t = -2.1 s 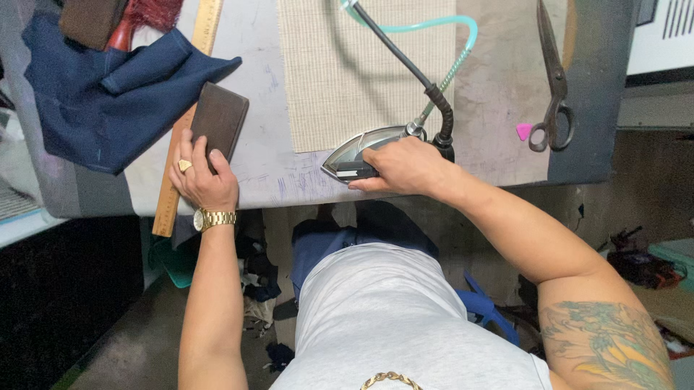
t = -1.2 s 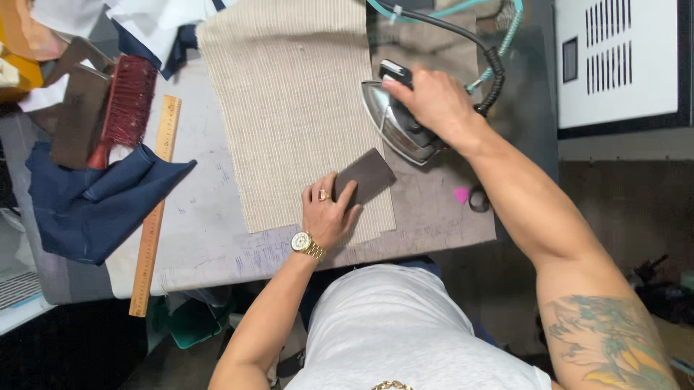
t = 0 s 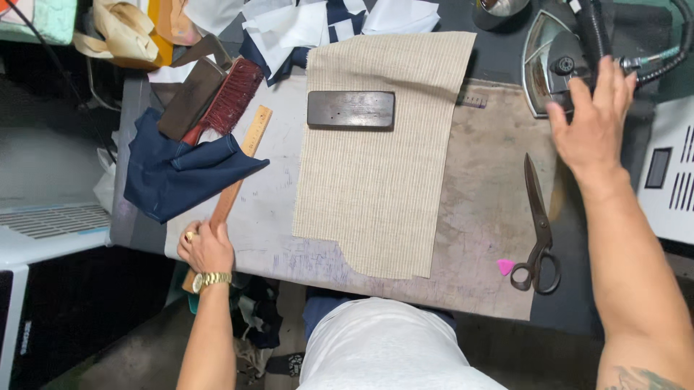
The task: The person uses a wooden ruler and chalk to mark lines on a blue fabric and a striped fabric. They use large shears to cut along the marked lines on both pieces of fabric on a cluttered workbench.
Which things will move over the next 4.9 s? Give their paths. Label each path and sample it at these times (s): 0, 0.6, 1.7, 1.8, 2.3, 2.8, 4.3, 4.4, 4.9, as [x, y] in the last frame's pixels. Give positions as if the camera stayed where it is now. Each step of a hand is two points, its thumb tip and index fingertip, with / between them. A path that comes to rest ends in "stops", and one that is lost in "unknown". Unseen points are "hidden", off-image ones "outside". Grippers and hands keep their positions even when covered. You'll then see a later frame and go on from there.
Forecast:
wooden ruler: [228, 197] [267, 171] [359, 228] [356, 228] [347, 232] [350, 232] [350, 233] [351, 233] [308, 181]
pink tailor's chalk: [505, 266] hidden [394, 306] [388, 295] [383, 270] [390, 269] [313, 241] [290, 239] [315, 268]
left hand: [222, 224]/[210, 221] [244, 228]/[241, 222] [300, 229]/[308, 226] [296, 229]/[316, 224] [292, 230]/[314, 223] [293, 232]/[315, 224] [296, 233]/[317, 227] [296, 233]/[317, 227] [247, 216]/[249, 208]
right hand: [549, 105]/[570, 84] [469, 283]/[474, 272] [390, 303]/[381, 301] [383, 289]/[375, 289] [383, 270]/[381, 267] [389, 270]/[389, 266] [305, 239]/[305, 237] [283, 237]/[283, 235] [316, 269]/[317, 269]

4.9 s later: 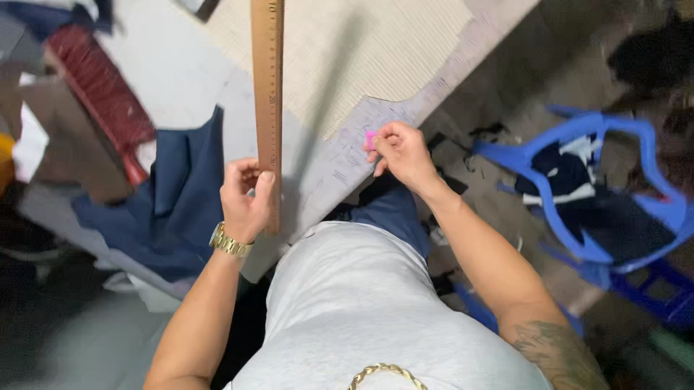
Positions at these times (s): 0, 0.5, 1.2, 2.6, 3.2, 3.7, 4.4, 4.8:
wooden ruler: [269, 92] [299, 139] [312, 127] [254, 250] stops
pink tailor's chalk: [370, 140] [338, 119] [359, 140] outside stops
blue chalk-marked fabric panel: [168, 200] [168, 200] [168, 200] [226, 196] [227, 22] [283, 54] [275, 61] outside
left hand: [267, 171]/[259, 164] [312, 157]/[309, 154] [335, 155]/[327, 147] [226, 269]/[239, 222] [120, 186]/[81, 176] [232, 154]/[219, 157] [208, 150]/[194, 152] [42, 197]/[16, 186]
right hand: [371, 139]/[372, 140] [341, 122]/[335, 120] [360, 142]/[358, 142] [291, 167]/[291, 168] outside outside outside outside

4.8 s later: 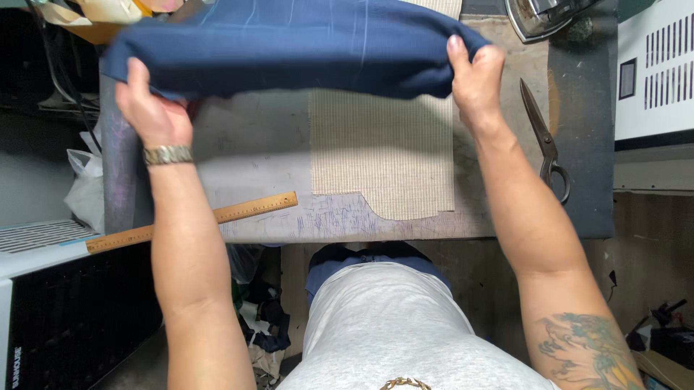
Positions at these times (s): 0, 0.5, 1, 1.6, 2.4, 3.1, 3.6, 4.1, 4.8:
blue chalk-marked fabric panel: [298, 49] [315, 118] [314, 76] [309, 127] [298, 139] [296, 137] [297, 138] [297, 140] [314, 137]
left hand: [137, 61]/[131, 46] [234, 112]/[224, 120] [175, 107]/[156, 89] [231, 151]/[214, 154] [240, 156]/[231, 170] [303, 184]/[307, 187] [306, 190]/[311, 190] [273, 179]/[269, 180] [403, 151]/[409, 150]
right hand: [452, 37]/[442, 40] [440, 81]/[448, 102] [461, 72]/[472, 98] [428, 165]/[437, 158] [401, 195]/[416, 184] [402, 202]/[413, 191] [405, 205]/[418, 194] [408, 204]/[422, 196] [415, 200]/[424, 199]

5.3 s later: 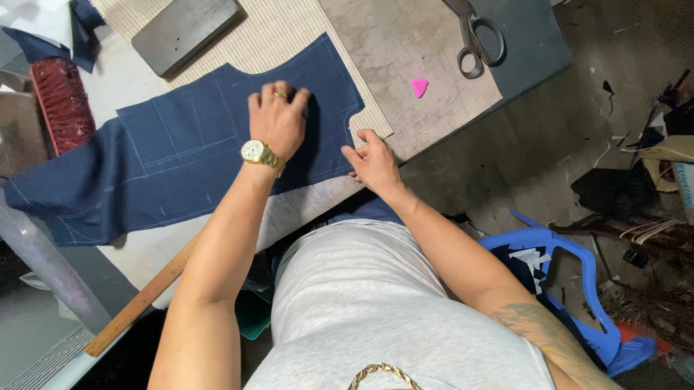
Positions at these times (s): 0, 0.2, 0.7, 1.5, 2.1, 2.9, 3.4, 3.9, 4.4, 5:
blue chalk-marked fabric panel: [197, 146] [195, 147] [198, 150] [181, 160] stops
left hand: [295, 115]/[305, 97] [278, 101]/[286, 84] [183, 202]/[179, 197] [225, 198]/[224, 190] [180, 205]/[178, 198] [238, 197]/[239, 194] [239, 199]/[240, 194] [196, 210]/[190, 206] [224, 188]/[219, 171] [253, 183]/[254, 170]

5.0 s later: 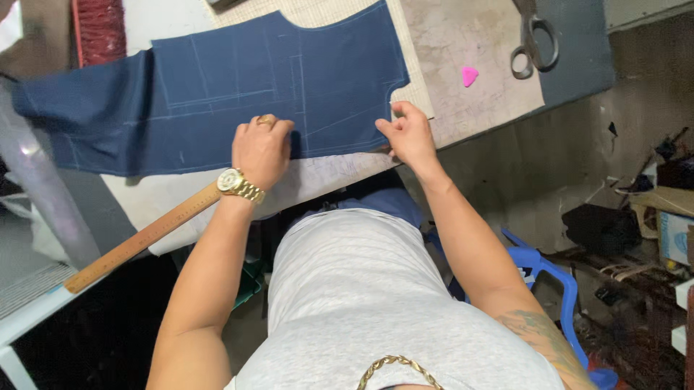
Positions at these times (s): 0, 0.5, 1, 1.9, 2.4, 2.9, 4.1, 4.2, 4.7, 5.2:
wooden ruler: [163, 226] [163, 226] [163, 226] [163, 226] [169, 230] [173, 257] [275, 105] stops
pink tailor's chalk: [470, 76] [470, 76] [470, 76] [470, 76] [474, 76] [480, 79] hidden hidden hidden [304, 15]
blue chalk-marked fabric panel: [222, 97] [233, 86] [237, 89] [238, 115] stops
left hand: [286, 141]/[291, 128] [262, 148]/[260, 145] [263, 158]/[265, 152] [305, 80]/[293, 47] [186, 199]/[177, 186] [175, 254]/[176, 247] [271, 114]/[269, 101] stops
right hand: [379, 123]/[391, 110] [381, 101]/[395, 95] [385, 118]/[399, 107] [387, 71]/[378, 54] [479, 88]/[486, 70] [473, 88]/[482, 80] outside outside/[294, 6] [311, 3]/[306, 21] [306, 8]/[311, 25]

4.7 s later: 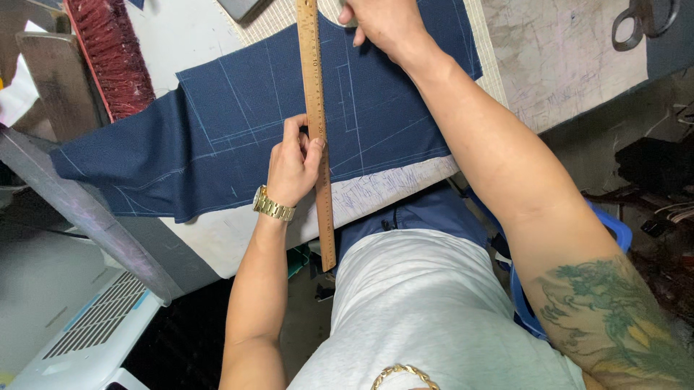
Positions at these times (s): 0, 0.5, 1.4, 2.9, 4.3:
wooden ruler: [317, 128] [317, 132] [316, 130] [270, 169] [270, 169]
pink tailor's chalk: hidden [343, 20] [342, 35] [571, 71] [571, 71]
large metal shears: [640, 15] [640, 15] [640, 15] [599, 158] [544, 153]
left hand: [317, 141]/[311, 123] [317, 142]/[311, 124] [316, 139]/[309, 120] [425, 104]/[425, 81] [472, 94]/[481, 66]
right hand: outside/[342, 19] [343, 6]/[351, 27] [341, 27]/[347, 50] [576, 202]/[568, 198] [515, 197]/[511, 193]

